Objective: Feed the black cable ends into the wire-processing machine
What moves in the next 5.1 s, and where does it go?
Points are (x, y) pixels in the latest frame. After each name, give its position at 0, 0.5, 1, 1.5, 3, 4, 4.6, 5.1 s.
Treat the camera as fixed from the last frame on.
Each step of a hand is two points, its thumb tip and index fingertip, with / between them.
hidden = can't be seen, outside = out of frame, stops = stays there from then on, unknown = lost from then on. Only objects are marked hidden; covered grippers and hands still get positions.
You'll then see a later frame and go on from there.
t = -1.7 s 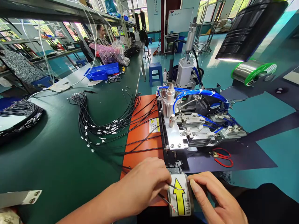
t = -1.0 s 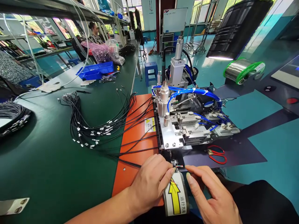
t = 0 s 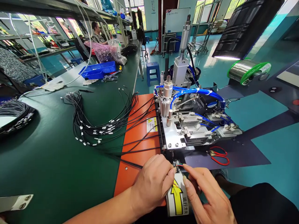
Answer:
left hand: (173, 169)/(172, 176) (173, 169)/(171, 177) (173, 170)/(173, 176) (173, 170)/(173, 176) (166, 166)/(173, 168) (164, 166)/(173, 168) (166, 167)/(172, 167) (168, 167)/(173, 167)
right hand: (189, 185)/(183, 169) (187, 176)/(182, 170) (189, 169)/(188, 170) (184, 162)/(180, 169) (182, 158)/(180, 167) stops

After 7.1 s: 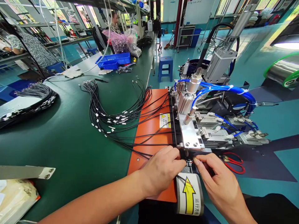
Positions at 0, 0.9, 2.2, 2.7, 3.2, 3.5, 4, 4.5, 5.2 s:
black cable with stripped end: (144, 154) (145, 153) (152, 145) stops
left hand: (179, 165)/(182, 167) (173, 167)/(177, 171) (190, 172)/(190, 175) (188, 168)/(189, 173) (189, 171)/(188, 175) (193, 175)/(189, 180) (191, 179)/(189, 183) (190, 177)/(188, 183) (191, 179)/(191, 185)
right hand: (197, 160)/(194, 163) (195, 177)/(192, 171) (208, 180)/(208, 167) (202, 176)/(199, 168) (211, 172)/(209, 165) (207, 175)/(202, 177) (213, 165)/(218, 180) (208, 174)/(207, 186) (214, 168)/(205, 165)

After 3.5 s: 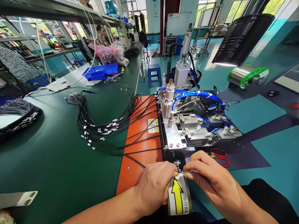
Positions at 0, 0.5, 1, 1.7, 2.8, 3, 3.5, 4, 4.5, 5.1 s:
left hand: (178, 175)/(175, 180) (177, 179)/(176, 184) (176, 177)/(175, 183) (176, 179)/(177, 184) (177, 180)/(175, 187) (179, 184)/(174, 192) (175, 175)/(175, 181) stops
right hand: (190, 172)/(185, 175) (194, 163)/(200, 176) (190, 171)/(191, 183) (195, 165)/(189, 164) (188, 174)/(186, 182) (189, 177)/(191, 190) (191, 177)/(187, 165) (190, 179)/(185, 166) (189, 178)/(186, 168) (182, 171)/(181, 177)

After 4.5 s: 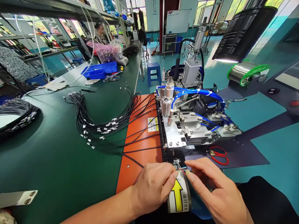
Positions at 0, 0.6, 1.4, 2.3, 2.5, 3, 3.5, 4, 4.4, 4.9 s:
left hand: (176, 175)/(174, 181) (175, 175)/(175, 181) (174, 174)/(173, 179) (177, 179)/(178, 179) (176, 176)/(178, 176) (175, 172)/(178, 172) (175, 173)/(177, 173) (168, 166)/(178, 164) (166, 164)/(176, 164) (166, 163)/(175, 164)
right hand: (189, 176)/(186, 166) (182, 169)/(180, 175) (177, 165)/(177, 170) (186, 170)/(187, 179) (187, 170)/(189, 178) (189, 163)/(188, 169) (186, 161)/(186, 169) (184, 157)/(184, 167) (181, 155)/(180, 164) (181, 156)/(180, 165)

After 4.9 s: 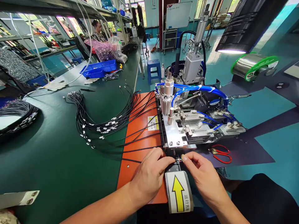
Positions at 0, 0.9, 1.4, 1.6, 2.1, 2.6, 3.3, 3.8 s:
right hand: (182, 156)/(181, 164) (182, 156)/(181, 163) (182, 155)/(180, 164) (182, 156)/(179, 163) (182, 163)/(177, 166) (184, 161)/(183, 168) (185, 161)/(177, 155) (184, 158)/(182, 162)

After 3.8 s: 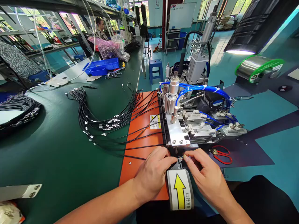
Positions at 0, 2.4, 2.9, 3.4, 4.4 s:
bunch of black cables with metal plugs: (136, 102) (132, 89) (111, 82) (101, 119) (79, 107)
left hand: (172, 162)/(179, 162) (160, 87)/(158, 85) (109, 54)/(115, 56) (119, 112)/(130, 116) (101, 111)/(112, 122)

